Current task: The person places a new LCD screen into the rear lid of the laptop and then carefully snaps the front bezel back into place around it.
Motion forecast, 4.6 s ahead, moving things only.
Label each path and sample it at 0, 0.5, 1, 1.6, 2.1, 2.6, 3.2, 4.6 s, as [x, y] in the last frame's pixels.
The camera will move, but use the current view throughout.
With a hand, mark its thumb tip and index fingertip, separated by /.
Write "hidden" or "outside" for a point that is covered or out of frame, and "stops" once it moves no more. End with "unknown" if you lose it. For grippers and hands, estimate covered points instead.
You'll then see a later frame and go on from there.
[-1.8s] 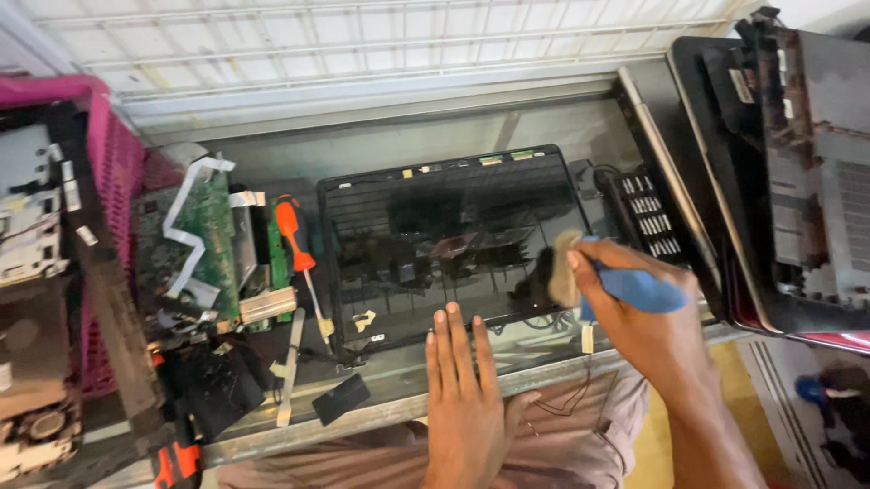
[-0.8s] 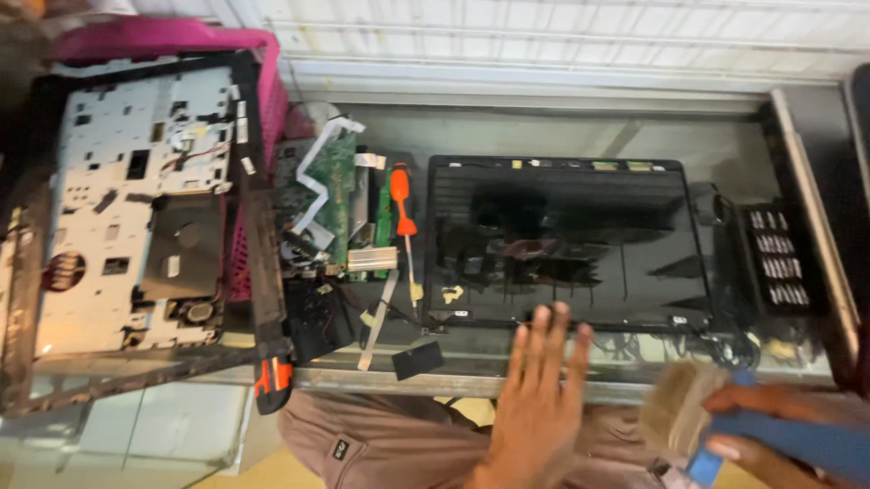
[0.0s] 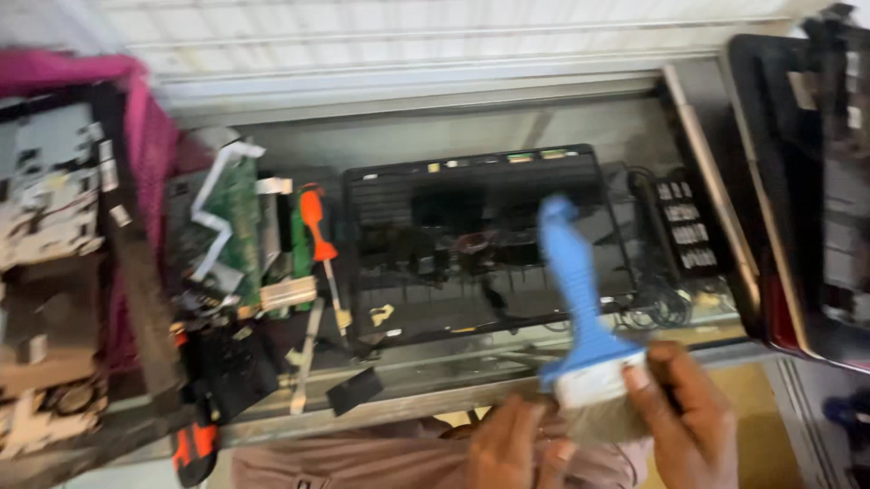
blue-handled paintbrush: [587, 340] [683, 323] [653, 248] stops
black screen bezel frame: [68, 285] [68, 285] [68, 285] outside outside [312, 260] [614, 114] [433, 167]
left hand: [559, 444]/[551, 401] [487, 393]/[478, 367] [441, 434]/[441, 420] [148, 428]/[179, 405] [200, 467]/[199, 437] [519, 427]/[519, 396] [390, 384]/[370, 322] [319, 391]/[309, 369]
right hand: [636, 372]/[634, 363] [734, 351]/[738, 352] unknown

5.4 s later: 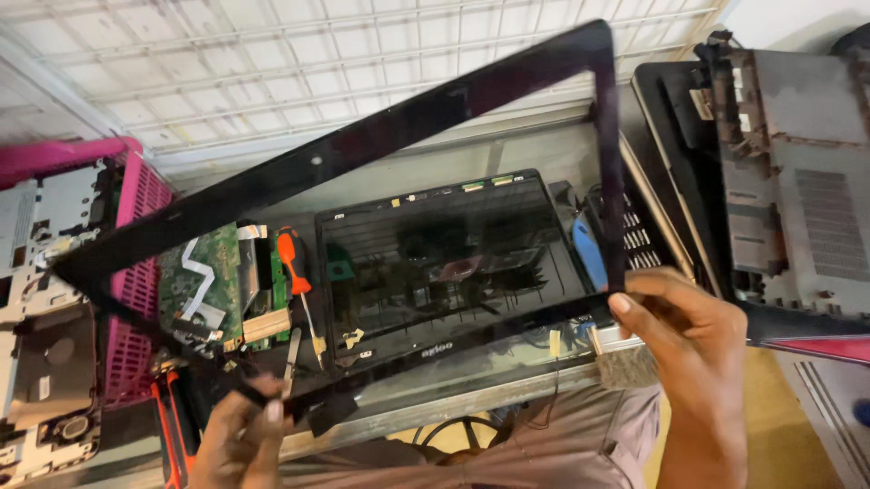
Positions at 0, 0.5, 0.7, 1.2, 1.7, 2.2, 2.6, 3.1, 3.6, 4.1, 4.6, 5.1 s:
black screen bezel frame: [381, 238] [434, 235] [440, 232] [439, 254] [445, 257] [443, 259] [440, 260] [438, 262] [432, 260] [433, 269] [435, 263] [440, 270]
left hand: [278, 403]/[265, 385] [305, 349]/[289, 327] [313, 345]/[292, 320] [320, 348]/[321, 343] [321, 356]/[327, 345] [304, 416]/[318, 357] [325, 395]/[327, 355] [327, 394]/[309, 375] [339, 389]/[313, 364] [350, 391]/[336, 349] [258, 431]/[242, 409] [276, 411]/[268, 410]
right hand: [618, 304]/[622, 282] [590, 289]/[597, 274] [585, 290]/[593, 274] [580, 294]/[585, 279] [582, 299]/[590, 285] [590, 297]/[597, 283] [577, 323]/[571, 291] [409, 368]/[385, 327] [389, 347]/[368, 317] [387, 349]/[370, 322] [395, 358]/[371, 336] [400, 368]/[372, 351]

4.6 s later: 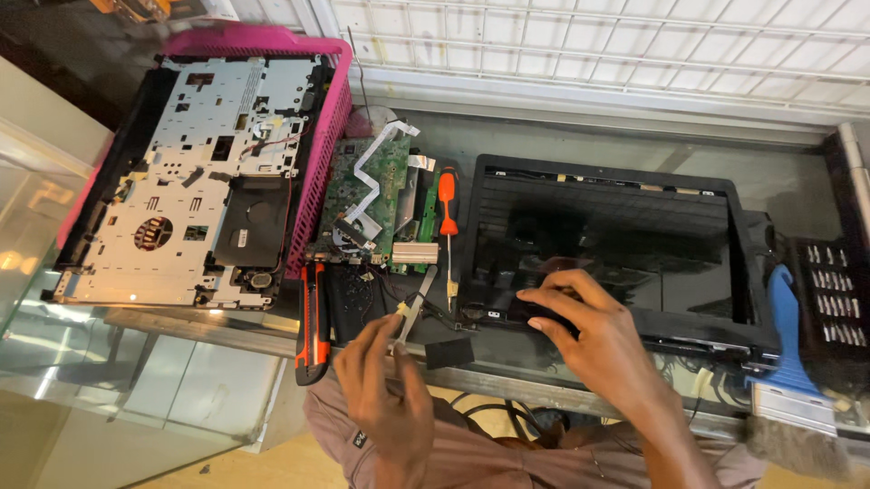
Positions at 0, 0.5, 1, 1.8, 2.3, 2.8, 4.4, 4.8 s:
black screen bezel frame: [609, 249] [606, 257] [610, 257] [609, 255] [615, 252] [619, 252] [571, 262] [535, 286]
left hand: [400, 342]/[396, 318] [411, 331]/[406, 327] [462, 335]/[453, 308] [469, 331]/[473, 310] [468, 330]/[479, 313] [491, 337]/[506, 308] [644, 357]/[644, 330] [642, 352]/[647, 341]
right hand: [535, 326]/[520, 296] [529, 338]/[510, 311] [531, 340]/[517, 316] [542, 332]/[521, 318] [547, 334]/[529, 321] [761, 384]/[773, 353] [845, 404]/[847, 374] [851, 405]/[836, 374]

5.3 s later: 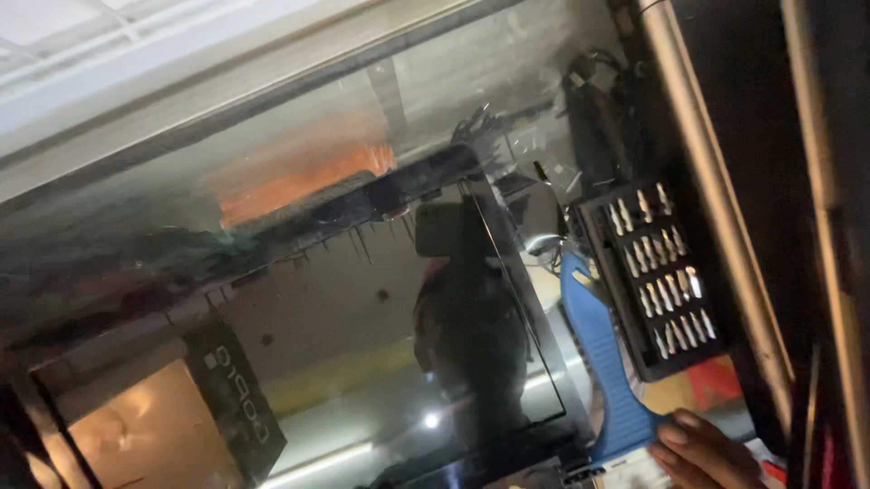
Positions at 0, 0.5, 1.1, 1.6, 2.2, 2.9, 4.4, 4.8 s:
black screen bezel frame: [299, 353] [298, 369] [296, 404] [355, 422] [376, 469] outside outside outside
right hand: outside/[666, 440] outside/[665, 437] [645, 481]/[627, 456] outside outside outside outside outside

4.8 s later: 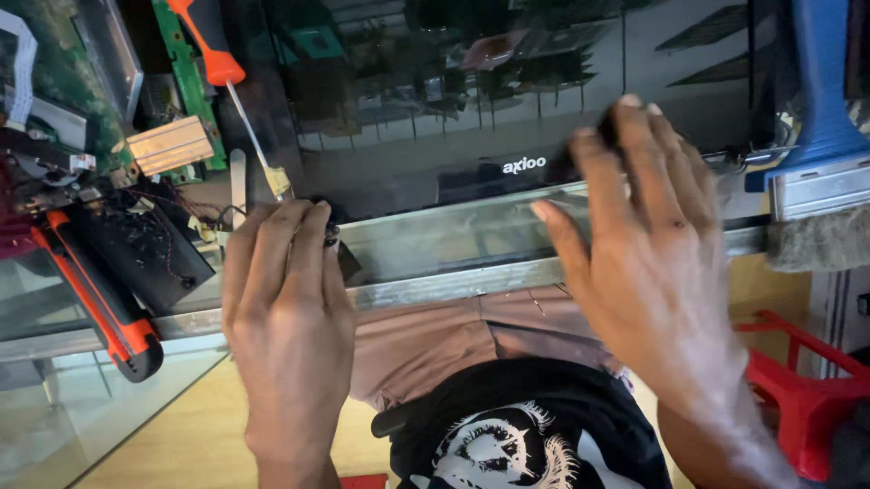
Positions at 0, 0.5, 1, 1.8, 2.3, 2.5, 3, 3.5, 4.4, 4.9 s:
black screen bezel frame: [517, 75] [516, 88] [524, 88] [530, 61] [529, 30] [517, 28] [552, 26] [543, 15] [590, 13] [567, 2]
laptop lid with LCD screen: [517, 68] [517, 68] [517, 68] [517, 68] [531, 27] [523, 24] [552, 21] [543, 14] [583, 5] outside
flat metal pry tool: [238, 183] [238, 183] [238, 183] [238, 183] [238, 183] [238, 183] [238, 183] [238, 183] [296, 225] [338, 255]
left hand: [312, 233]/[324, 206] [316, 242]/[331, 205] [299, 250]/[320, 210] [288, 249]/[316, 231] [262, 264]/[218, 227] [206, 270]/[209, 210] [368, 247]/[393, 259] [370, 212]/[371, 295] [276, 310]/[286, 298] [302, 301]/[237, 244]
right hand: [532, 199]/[569, 142] [402, 225]/[391, 221] [454, 203]/[395, 199] [400, 208]/[384, 206] [362, 212]/[363, 215] [363, 218]/[364, 220] [381, 269]/[377, 231] [526, 241]/[498, 251] [575, 123]/[573, 169] [562, 124]/[553, 160]

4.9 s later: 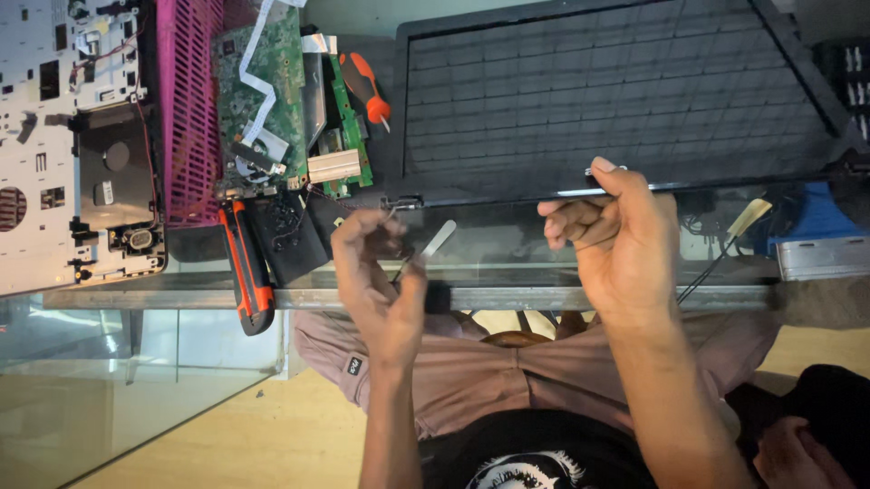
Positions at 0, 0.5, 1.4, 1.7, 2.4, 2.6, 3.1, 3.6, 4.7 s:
black screen bezel frame: [605, 102] [603, 97] [617, 82] [614, 82] [610, 89] [606, 87] [611, 92] [611, 95] [607, 102]
laptop lid with LCD screen: [605, 102] [603, 98] [618, 82] [615, 82] [610, 89] [606, 87] [611, 92] [612, 94] [609, 102]
flat metal pry tool: [427, 253] [408, 236] [379, 250] [379, 250] hidden hidden hidden hidden hidden
left hand: [410, 264]/[380, 219] [401, 252]/[399, 250] [401, 247]/[328, 232] [392, 215]/[379, 205] [376, 211]/[400, 213] [371, 183]/[406, 218] [399, 195]/[409, 219] [421, 230]/[416, 220] [389, 201]/[414, 196]
right hand: [599, 173]/[592, 195] [598, 163]/[591, 192] [627, 138]/[616, 157] [616, 145]/[607, 163] [605, 161]/[600, 171] [592, 161]/[582, 192] [605, 155]/[584, 188] [599, 161]/[589, 189] [616, 177]/[608, 196]

